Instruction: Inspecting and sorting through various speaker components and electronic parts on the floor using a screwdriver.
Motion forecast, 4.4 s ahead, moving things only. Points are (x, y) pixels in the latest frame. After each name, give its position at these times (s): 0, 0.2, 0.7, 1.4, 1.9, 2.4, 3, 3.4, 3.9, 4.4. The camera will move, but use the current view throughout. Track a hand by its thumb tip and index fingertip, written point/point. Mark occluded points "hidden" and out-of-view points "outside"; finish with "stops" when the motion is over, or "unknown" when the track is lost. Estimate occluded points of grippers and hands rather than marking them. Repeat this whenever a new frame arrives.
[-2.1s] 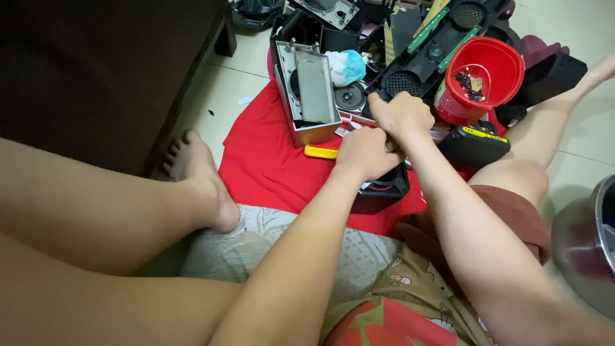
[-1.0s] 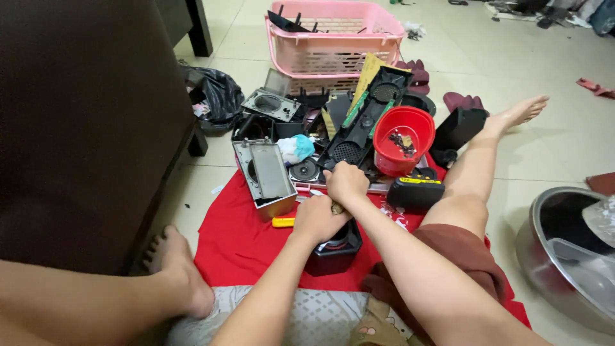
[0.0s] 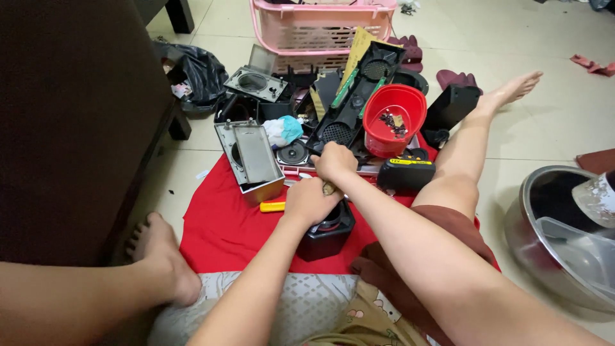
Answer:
screwdriver with tan wrapped handle: (329, 187) (327, 187) (328, 186) (328, 180) (331, 185) (364, 200) (380, 193) (374, 200) (373, 224) hidden
translucent plastic ring frame: hidden hidden hidden hidden (338, 197) (357, 205) (384, 200) (365, 192) (321, 170) (319, 170)
black octagonal speaker housing: (326, 234) (325, 235) (326, 233) (322, 229) (314, 227) stops
left hand: (341, 196)/(324, 199) (337, 195)/(323, 198) (337, 193)/(323, 196) (340, 190)/(327, 186) (329, 174)/(325, 179) (327, 186)/(317, 198) (360, 192)/(356, 191) (329, 168)/(336, 186) (296, 154)/(310, 173) (290, 155)/(306, 171)
right hand: (314, 159)/(326, 161) (317, 146)/(323, 159) (316, 159)/(325, 161) (315, 159)/(330, 157) (312, 166)/(327, 165) (343, 173)/(345, 189) (368, 179)/(367, 184) (373, 181)/(372, 184) (354, 197)/(354, 200) (331, 172)/(332, 192)

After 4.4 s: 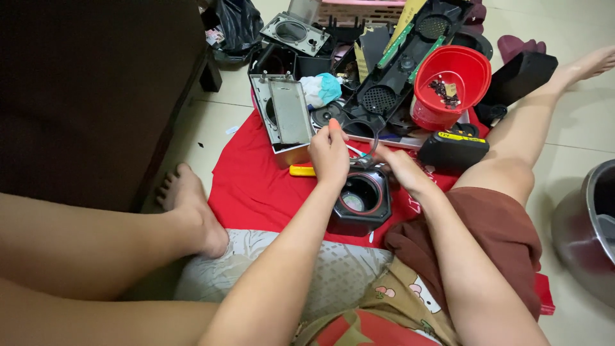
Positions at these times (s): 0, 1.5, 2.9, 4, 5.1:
translucent plastic ring frame: (361, 141) (362, 152) (357, 159) (362, 167) (367, 163)
small tan sandpaper piece: hidden hidden hidden (402, 149) (374, 157)
left hand: (332, 121)/(346, 141) (334, 118)/(341, 139) (345, 126)/(342, 150) (363, 139)/(347, 153) (360, 139)/(352, 152)
right hand: (372, 146)/(368, 167) (374, 145)/(378, 140) (342, 157)/(343, 151) (413, 141)/(411, 145) (371, 149)/(377, 143)

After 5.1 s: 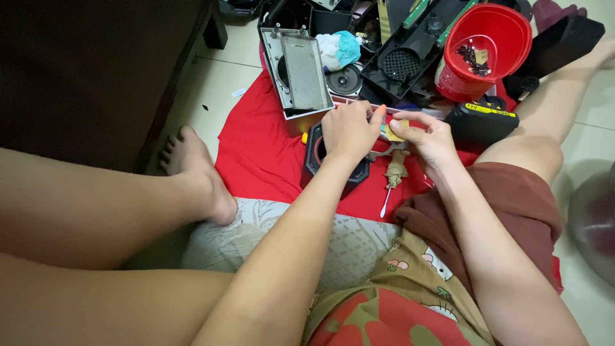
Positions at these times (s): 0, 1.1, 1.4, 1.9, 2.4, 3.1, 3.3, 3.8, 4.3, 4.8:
small tan sandpaper piece: (398, 129) (396, 128) (392, 135) (388, 141) (400, 135) (383, 150) (396, 134) (397, 131) (395, 133) (392, 132)
right hand: (391, 121)/(397, 115) (395, 124)/(401, 118) (394, 121)/(402, 118) (385, 131)/(392, 124) (407, 127)/(413, 122) (379, 138)/(384, 131) (400, 122)/(406, 119) (402, 118)/(408, 114) (398, 121)/(404, 119) (390, 126)/(396, 124)

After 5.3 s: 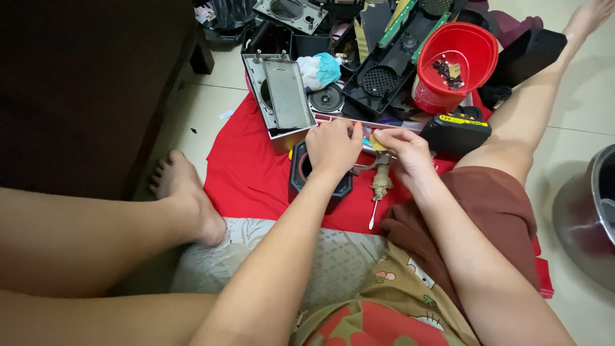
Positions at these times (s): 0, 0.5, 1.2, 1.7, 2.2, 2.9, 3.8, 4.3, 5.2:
translucent plastic ring frame: (366, 155) (367, 157) (361, 151) hidden hidden (372, 152) (379, 148) (380, 142) (374, 146)
small tan sandpaper piece: (378, 141) (372, 146) (359, 128) (360, 129) (361, 129) (368, 145) (377, 137) (375, 136) (371, 143)
left hand: (358, 123)/(352, 139) (358, 123)/(352, 138) (346, 122)/(342, 118) (356, 125)/(347, 122) stops
right hand: (376, 132)/(382, 129) (366, 140)/(375, 135) (359, 117)/(368, 116) (361, 125)/(367, 130) (367, 126)/(372, 131) (362, 140)/(370, 134) (378, 138)/(382, 126) (373, 139)/(385, 122) (370, 146)/(378, 130)

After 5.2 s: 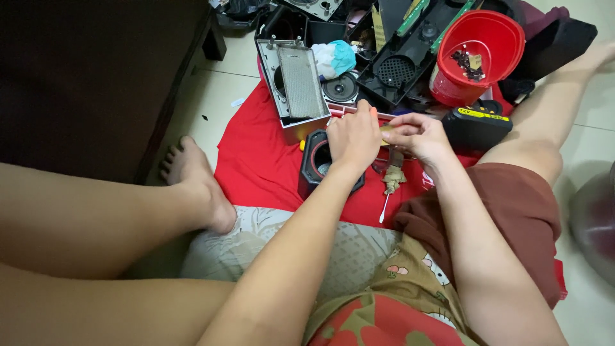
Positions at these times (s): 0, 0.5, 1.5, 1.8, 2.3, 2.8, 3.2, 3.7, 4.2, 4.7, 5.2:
translucent plastic ring frame: (389, 137) (387, 134) (380, 128) (380, 129) (386, 130) (388, 127) (386, 128) (383, 128) (383, 130) (384, 128) (382, 115)
small tan sandpaper piece: (386, 135) (387, 133) (385, 112) (384, 115) (393, 106) (406, 100) (400, 110) (387, 117) (387, 118) (386, 117) (393, 111)
right hand: (385, 138)/(394, 122) (379, 139)/(383, 121) (384, 111)/(394, 112) (381, 117)/(394, 115) (400, 110)/(405, 103) (414, 104)/(417, 97) (413, 110)/(410, 100) (399, 115)/(404, 106) (397, 117)/(405, 108) (397, 115)/(402, 108) (405, 111)/(409, 104)

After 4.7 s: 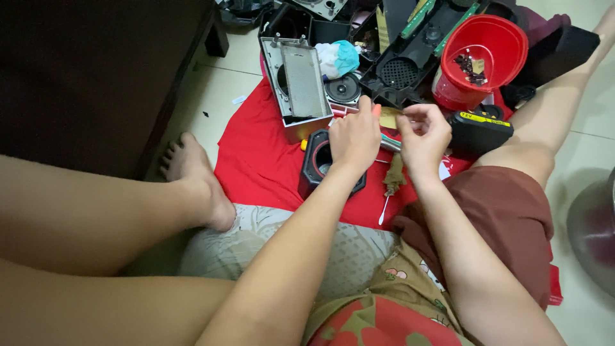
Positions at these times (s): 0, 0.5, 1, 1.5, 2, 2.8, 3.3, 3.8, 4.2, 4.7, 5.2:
translucent plastic ring frame: (387, 129) (385, 115) (384, 112) (382, 115) (399, 120) (396, 108) (396, 121) (394, 114) (336, 119) (317, 124) (331, 123)
small tan sandpaper piece: (389, 118) (396, 112) (394, 113) (387, 124) (399, 114) (400, 118) (401, 123) (389, 106) (338, 97) (326, 115) (351, 99)
left hand: (378, 109)/(366, 114) (381, 119)/(376, 116) (377, 104)/(367, 108) (378, 107)/(365, 108) (390, 109)/(379, 109) (396, 98)/(383, 103) (395, 109)/(381, 117) (392, 103)/(386, 104) (309, 94)/(327, 104) (300, 111)/(318, 125) (340, 118)/(345, 145)
right hand: (400, 117)/(405, 109) (408, 112)/(412, 105) (406, 113)/(409, 106) (394, 125)/(400, 119) (406, 114)/(412, 107) (403, 118)/(408, 109) (404, 123)/(408, 116) (396, 103)/(404, 95) (348, 91)/(355, 84) (332, 104)/(337, 95) (340, 91)/(339, 95)

